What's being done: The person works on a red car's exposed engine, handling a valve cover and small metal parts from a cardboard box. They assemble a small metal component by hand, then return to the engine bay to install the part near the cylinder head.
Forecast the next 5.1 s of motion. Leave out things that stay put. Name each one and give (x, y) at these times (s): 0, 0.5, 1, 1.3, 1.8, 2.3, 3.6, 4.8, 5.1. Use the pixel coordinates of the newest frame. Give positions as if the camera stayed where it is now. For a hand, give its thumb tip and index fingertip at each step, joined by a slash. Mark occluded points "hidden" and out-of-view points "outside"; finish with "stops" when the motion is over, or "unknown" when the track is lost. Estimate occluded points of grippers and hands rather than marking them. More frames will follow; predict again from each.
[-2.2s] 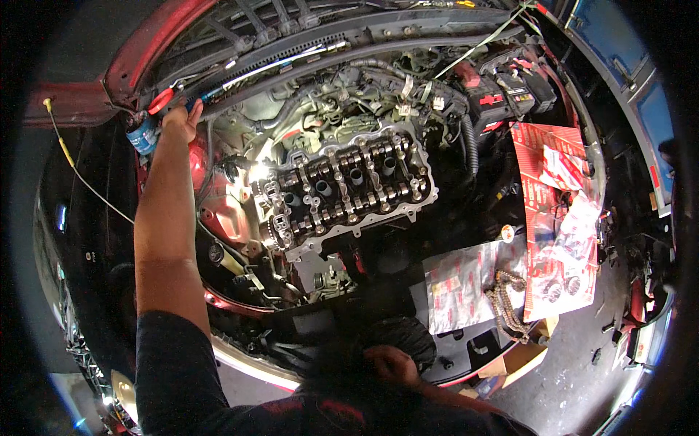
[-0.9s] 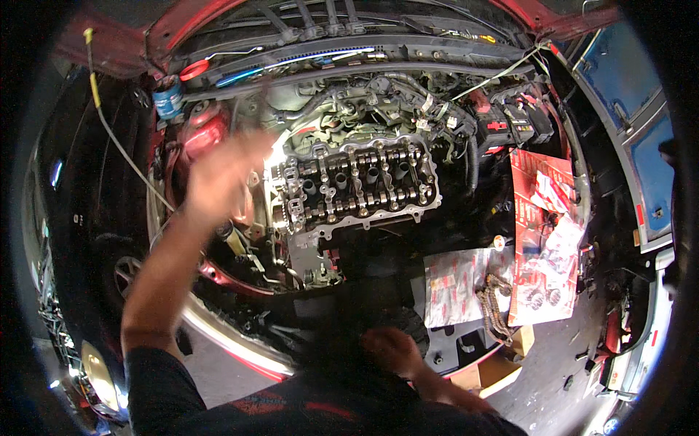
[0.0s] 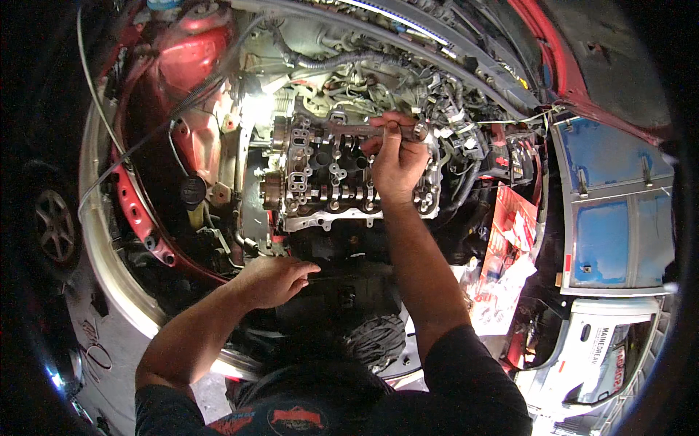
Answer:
steel adjustable wrench: (375, 131) (367, 161) (421, 49) outside outside outside hidden hidden hidden
left hand: (304, 285)/(313, 270) (301, 291)/(306, 271) (302, 296)/(304, 272) (308, 292)/(307, 269) (301, 284)/(297, 262) (301, 263)/(299, 245) (182, 415)/(185, 408) (88, 325)/(91, 327) (65, 283)/(67, 286)
right hand: (392, 123)/(385, 117) (368, 159)/(362, 152) (480, 62)/(462, 49) outside outside (382, 288)/(375, 291) (268, 423)/(264, 416) (162, 348)/(164, 345) (202, 387)/(203, 384)

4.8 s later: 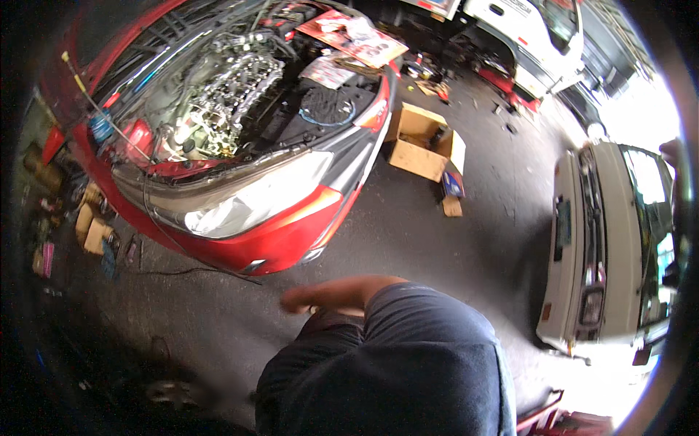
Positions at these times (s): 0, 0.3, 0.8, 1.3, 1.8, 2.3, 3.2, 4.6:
curved silver timing chain guide: hidden hidden hidden hidden (417, 145) (417, 145) (416, 141) (421, 126)
thin black timing chain guide: hidden hidden hidden hidden hidden (427, 133) (422, 139) (415, 119)
left hand: (248, 386)/(254, 386) (211, 392)/(216, 394) (243, 317)/(244, 320) (389, 265)/(381, 257) (443, 194)/(430, 201) (443, 165)/(441, 169) (419, 146)/(418, 147) (413, 126)/(414, 125)
right hand: (294, 309)/(294, 308) (353, 306)/(353, 305) (408, 335)/(409, 335) (423, 317)/(424, 318) (493, 226)/(485, 240) (456, 162)/(458, 164) (422, 150)/(424, 151) (422, 130)/(420, 133)

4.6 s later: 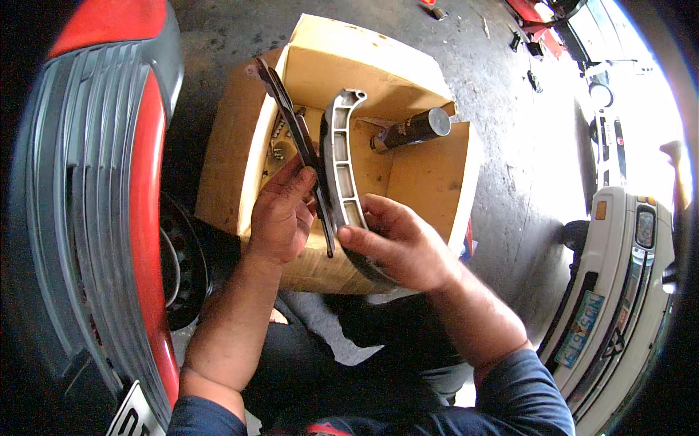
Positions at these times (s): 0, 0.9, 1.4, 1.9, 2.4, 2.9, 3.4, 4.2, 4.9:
curved silver timing chain guide: (343, 183) (413, 129) (397, 134) (368, 143) (230, 200) (236, 207) (243, 203) stops
thin black timing chain guide: (303, 153) (286, 167) (308, 185) (323, 197) stops
small metal bolt: hidden hidden hidden hidden (282, 180) (275, 179) (288, 168) (281, 142) (291, 127)
left hand: (303, 168)/(313, 151) (280, 168)/(288, 160) (312, 199)/(307, 197) (322, 116)/(336, 136) (237, 200)/(247, 187) (246, 215)/(252, 203) (249, 218)/(258, 205) (237, 214)/(264, 204) (227, 207)/(263, 203)
right hand: (342, 236)/(336, 214) (407, 172)/(417, 165) (391, 153)/(410, 161) (361, 169)/(372, 164) (305, 172)/(305, 166) (282, 188)/(277, 183) (290, 165)/(287, 164) (288, 140)/(283, 138) (298, 125)/(285, 122)

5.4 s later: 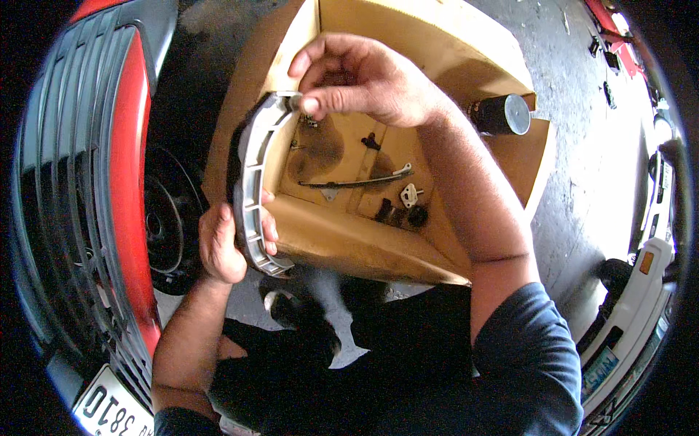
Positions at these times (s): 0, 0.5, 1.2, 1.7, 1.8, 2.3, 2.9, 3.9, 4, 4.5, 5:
curved silver timing chain guide: (250, 185) (291, 192) (247, 195) (253, 194) (253, 194) (255, 187) (262, 188) (258, 190) (256, 190) (228, 198) (228, 194)
small metal bolt: (296, 102) (260, 139) (320, 149) hidden hidden hidden hidden hidden hidden hidden hidden
left hand: (218, 205)/(266, 195) (313, 256)/(289, 222) (224, 210)/(276, 182) (237, 219)/(266, 196) (242, 221)/(264, 197) (261, 233)/(260, 179) (266, 223)/(267, 177) (257, 206)/(263, 166) (256, 208)/(259, 163) (228, 201)/(236, 156) (225, 201)/(231, 157)
right hand: (307, 108)/(291, 86) (287, 133)/(269, 115) (321, 153)/(321, 146) (344, 119)/(342, 108) (334, 124)/(329, 106) (310, 133)/(307, 113) (365, 99)/(360, 88) (352, 154)/(356, 160) (350, 155)/(353, 160) (302, 164)/(327, 149) (352, 126)/(358, 123)

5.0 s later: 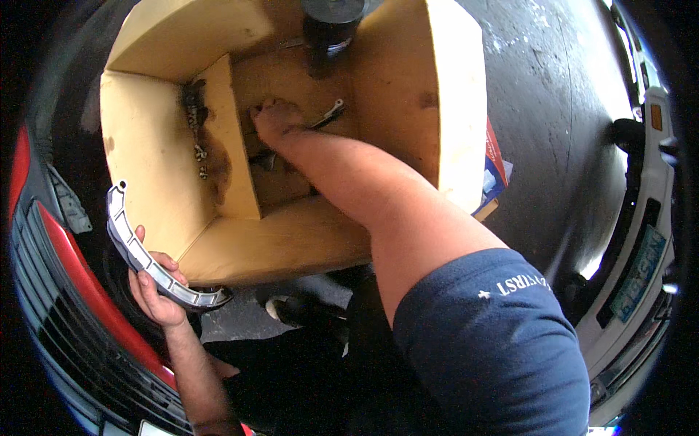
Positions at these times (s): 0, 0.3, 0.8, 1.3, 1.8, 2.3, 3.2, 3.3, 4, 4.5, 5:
curved silver timing chain guide: (142, 262) (143, 258) (150, 252) (152, 249) (155, 248) (189, 244) (304, 186) (290, 204) hidden hidden (126, 313)
thin black timing chain guide: (306, 131) (306, 131) (309, 131) (257, 169) (245, 163) (94, 258) stops
metal chain tensioner: (330, 156) (330, 156) (330, 156) (330, 156) (330, 156) (332, 154) (94, 265) (95, 234) (114, 301) (95, 347) (95, 335)
left hand: (135, 271)/(134, 230) (142, 275)/(141, 229) (148, 271)/(147, 224) (149, 266)/(148, 223) (150, 262)/(152, 222) (176, 214)/(190, 225) (297, 113)/(297, 107) (274, 119)/(283, 109) (119, 286)/(98, 266) (107, 342)/(83, 321) (100, 325)/(84, 301)
right hand: (251, 118)/(260, 110) (255, 123)/(263, 113) (296, 148)/(294, 135) (270, 159)/(265, 154) (277, 139)/(269, 138) (327, 166)/(323, 153) (128, 267)/(88, 180) (127, 239)/(98, 169) (113, 255)/(114, 253) (108, 333)/(95, 286) (106, 347)/(104, 281)

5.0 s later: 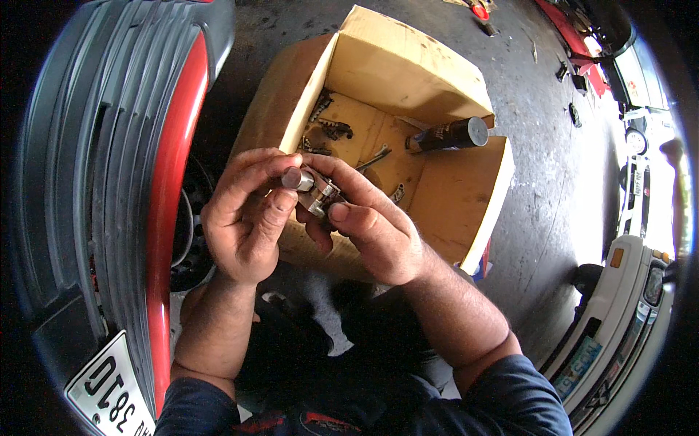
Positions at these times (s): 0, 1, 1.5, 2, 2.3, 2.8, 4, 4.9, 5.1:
metal chain tensioner: (311, 190) (318, 169) (311, 161) (318, 159) (336, 168) (299, 177) (287, 182) (291, 192) (292, 187)
left hand: (286, 189)/(287, 157) (315, 188)/(282, 120) (300, 184)/(282, 121) (308, 179)/(294, 119) (266, 137)/(309, 134) (231, 144)/(305, 156) (215, 144)/(285, 150) (217, 162)/(277, 169) (224, 153)/(281, 164)
right hand: (338, 205)/(299, 165) (338, 178)/(326, 138) (324, 186)/(324, 140) (334, 174)/(329, 136) (351, 157)/(325, 142) (318, 186)/(314, 161) (316, 194)/(307, 180) (316, 214)/(317, 194) (317, 205)/(320, 187)

